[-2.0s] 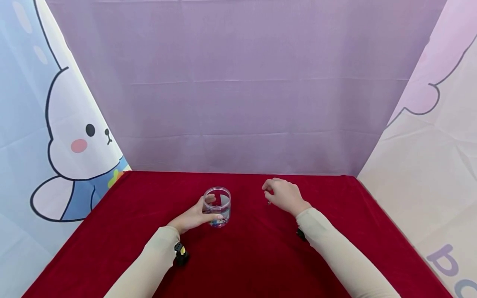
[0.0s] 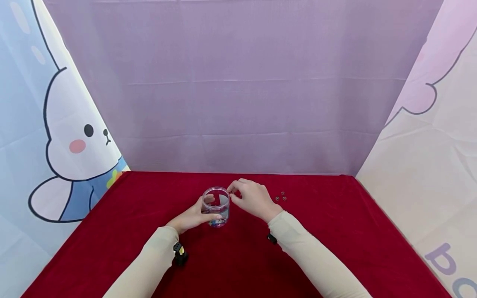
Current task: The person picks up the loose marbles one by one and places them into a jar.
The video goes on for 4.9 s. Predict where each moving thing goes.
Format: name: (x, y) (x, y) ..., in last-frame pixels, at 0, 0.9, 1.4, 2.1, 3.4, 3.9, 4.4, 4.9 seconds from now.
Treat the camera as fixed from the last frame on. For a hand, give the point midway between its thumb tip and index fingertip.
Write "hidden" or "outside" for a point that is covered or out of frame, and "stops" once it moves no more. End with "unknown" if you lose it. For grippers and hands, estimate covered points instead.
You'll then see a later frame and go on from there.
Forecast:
right hand: (228, 195) (223, 197) (229, 196) (250, 196) (283, 192) (286, 196) (284, 198) (283, 199)

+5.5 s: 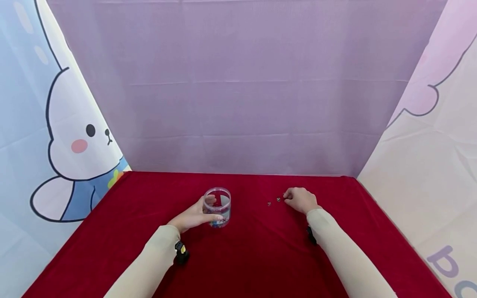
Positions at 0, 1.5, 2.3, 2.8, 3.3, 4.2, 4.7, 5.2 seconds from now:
small glass marble: (285, 199) (276, 193) (263, 192) (255, 192) (247, 193) (229, 194) (223, 196) hidden
right hand: (284, 201) (275, 195) (262, 195) (254, 195) (245, 195) (227, 197) (222, 198) (223, 198)

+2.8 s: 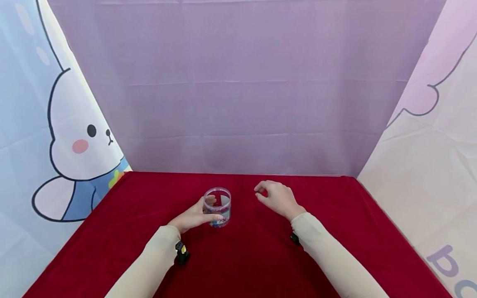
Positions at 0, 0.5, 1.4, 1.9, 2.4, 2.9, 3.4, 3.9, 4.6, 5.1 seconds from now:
small glass marble: (256, 192) (247, 192) (230, 194) (224, 196) hidden hidden hidden hidden hidden hidden
right hand: (254, 195) (246, 195) (228, 196) (223, 198) (224, 198) (231, 197) (241, 198) (250, 198) (265, 197) (267, 200)

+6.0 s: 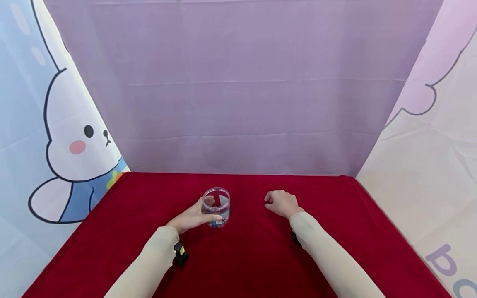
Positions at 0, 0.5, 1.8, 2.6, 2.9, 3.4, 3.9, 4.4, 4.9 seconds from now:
small glass marble: (266, 203) (267, 203) (264, 201) (255, 194) (250, 194) (242, 192) (232, 193) (226, 194) (223, 195)
right hand: (264, 205) (265, 205) (262, 202) (253, 197) (249, 196) (240, 195) (230, 194) (224, 195) (222, 197)

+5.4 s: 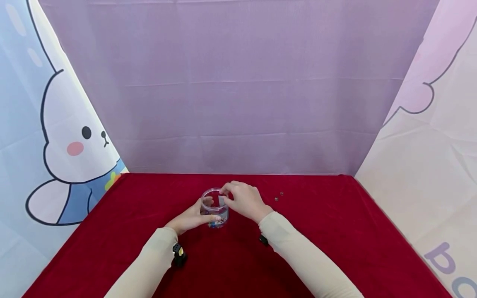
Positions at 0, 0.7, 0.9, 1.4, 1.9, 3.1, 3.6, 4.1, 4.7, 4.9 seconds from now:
right hand: (220, 197) (233, 195) (239, 196) (257, 199) (269, 197) (273, 201) (275, 202) (276, 202) (272, 201) (271, 199)

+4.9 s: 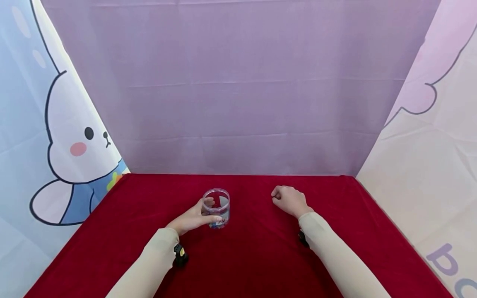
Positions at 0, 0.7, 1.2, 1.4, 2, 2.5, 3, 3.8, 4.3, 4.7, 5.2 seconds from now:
small glass marble: (273, 197) (264, 193) (254, 192) (250, 191) (239, 191) (229, 194) (225, 196) hidden hidden hidden hidden
right hand: (272, 199) (263, 196) (253, 195) (249, 194) (237, 193) (228, 196) (223, 197) (224, 198) (231, 197) (241, 197) (255, 197)

